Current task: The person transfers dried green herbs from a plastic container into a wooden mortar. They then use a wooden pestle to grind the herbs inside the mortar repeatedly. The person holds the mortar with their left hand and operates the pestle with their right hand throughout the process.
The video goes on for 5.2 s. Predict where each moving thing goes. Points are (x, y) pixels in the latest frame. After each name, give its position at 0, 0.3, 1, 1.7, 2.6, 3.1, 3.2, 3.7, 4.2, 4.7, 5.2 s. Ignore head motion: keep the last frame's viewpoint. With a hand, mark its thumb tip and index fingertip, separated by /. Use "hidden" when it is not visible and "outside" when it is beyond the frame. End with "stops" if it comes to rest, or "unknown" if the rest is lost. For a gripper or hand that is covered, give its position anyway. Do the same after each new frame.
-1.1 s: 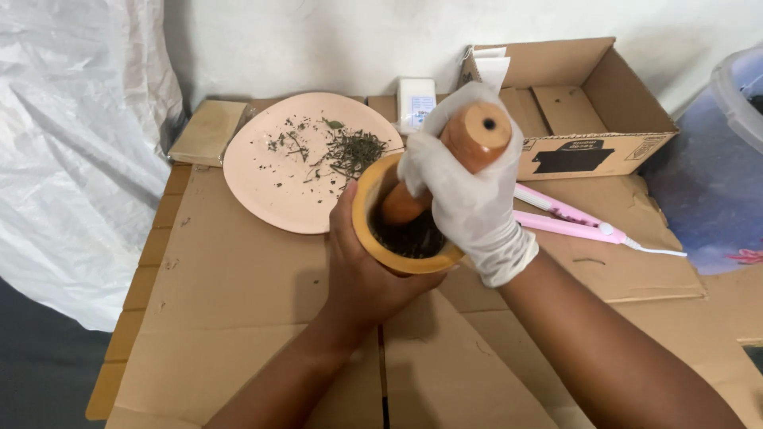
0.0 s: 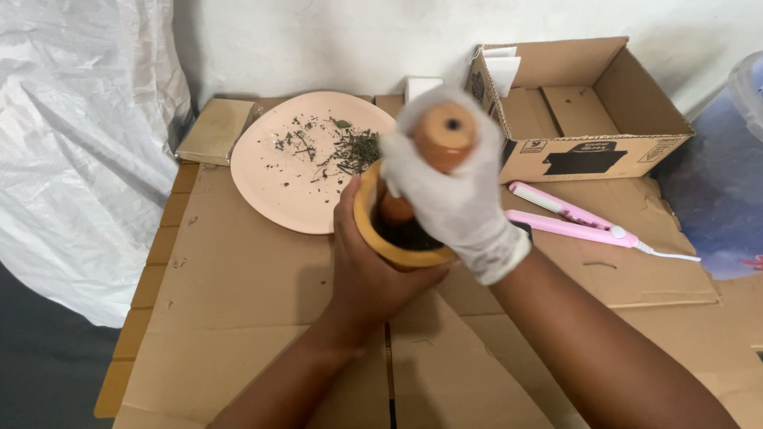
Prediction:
wooden mortar: (410, 217) (408, 210) (408, 210) (408, 208) (414, 209) (417, 210) (418, 210) (411, 223) (403, 229) (408, 233) (388, 228)
wooden pestle: (423, 164) (429, 174) (415, 164) (438, 178) (460, 158) (466, 157) (485, 144) (499, 147) (550, 138) (545, 168) (545, 168)
left hand: (449, 260)/(353, 179) (449, 252)/(353, 175) (452, 253)/(354, 174) (450, 252)/(353, 174) (451, 262)/(356, 169) (447, 266)/(353, 169) (447, 268)/(356, 167) (425, 282)/(362, 159) (405, 290)/(363, 159) (415, 299)/(378, 170) (401, 291)/(367, 165)
right hand: (380, 136)/(393, 140) (387, 142)/(393, 153) (378, 137)/(377, 129) (402, 156)/(412, 154) (424, 113)/(438, 121) (451, 98)/(454, 115) (473, 86)/(480, 102) (492, 87)/(504, 102) (595, 62)/(588, 62) (657, 97)/(605, 89) (650, 152)/(616, 114)

